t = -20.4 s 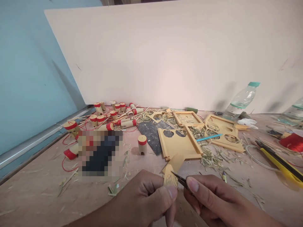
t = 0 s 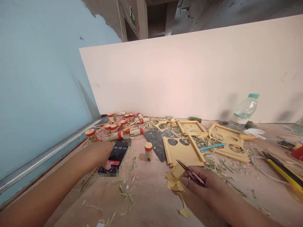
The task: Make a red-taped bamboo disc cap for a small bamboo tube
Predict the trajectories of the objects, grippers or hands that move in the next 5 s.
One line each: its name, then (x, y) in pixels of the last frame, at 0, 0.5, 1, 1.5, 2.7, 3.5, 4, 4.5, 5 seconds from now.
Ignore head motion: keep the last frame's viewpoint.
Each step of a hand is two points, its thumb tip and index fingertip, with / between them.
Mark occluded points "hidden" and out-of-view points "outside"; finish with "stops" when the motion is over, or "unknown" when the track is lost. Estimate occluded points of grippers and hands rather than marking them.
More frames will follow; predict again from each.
small thread snips: (191, 173) (192, 174) (194, 173) (197, 167) (195, 170) (194, 172) (204, 152) (202, 153) (199, 172)
small bamboo disc: (180, 185) (180, 187) (179, 179) (182, 176) (182, 182) (183, 185) (195, 160) (192, 163) (184, 182)
tan paper strip: (178, 170) (178, 170) (178, 170) (178, 170) (178, 170) (178, 170) (178, 170) (186, 193) (176, 182)
left hand: (114, 160)/(109, 157) (187, 205)/(178, 200) (180, 173)/(175, 178) (185, 179)/(176, 182) (184, 180)/(176, 183) (182, 191)/(179, 194) (165, 169)/(166, 171) (165, 188)/(170, 189) (183, 184)/(181, 188)
right hand: (179, 177)/(187, 189) (179, 177)/(187, 189) (177, 180)/(188, 188) (180, 171)/(188, 182) (181, 172)/(188, 183) (179, 178)/(193, 186) (192, 155)/(201, 164) (189, 158)/(198, 167) (181, 178)/(191, 186)

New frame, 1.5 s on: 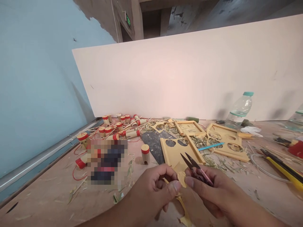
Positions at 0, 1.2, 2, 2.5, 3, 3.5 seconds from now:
small thread snips: (197, 169) (195, 172) (194, 174) (204, 152) (201, 154) (199, 174)
small bamboo disc: (182, 179) (182, 186) (183, 189) (194, 162) (191, 165) (184, 186)
tan paper strip: (179, 168) (179, 168) (179, 168) (179, 168) (187, 199) (175, 187)
left hand: (185, 182)/(176, 187) (184, 184)/(176, 188) (182, 196)/(179, 199) (163, 173)/(165, 175) (164, 194)/(169, 194) (183, 188)/(181, 193)
right hand: (179, 174)/(189, 186) (180, 175)/(188, 187) (179, 182)/(194, 190) (191, 156)/(201, 165) (188, 160)/(198, 168) (181, 182)/(192, 190)

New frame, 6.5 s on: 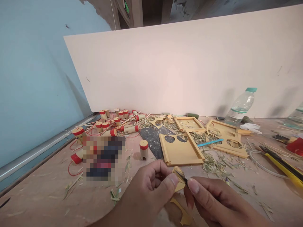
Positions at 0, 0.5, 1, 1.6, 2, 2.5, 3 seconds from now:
small thread snips: hidden hidden (201, 178) (194, 180) (191, 180) (188, 183) (187, 181)
small bamboo disc: (177, 176) (180, 179) (181, 183) (181, 189) (178, 187) stops
left hand: (184, 176)/(172, 187) (189, 177)/(173, 189) (187, 182)/(176, 190) (184, 186)/(177, 191) (185, 183)/(173, 189) stops

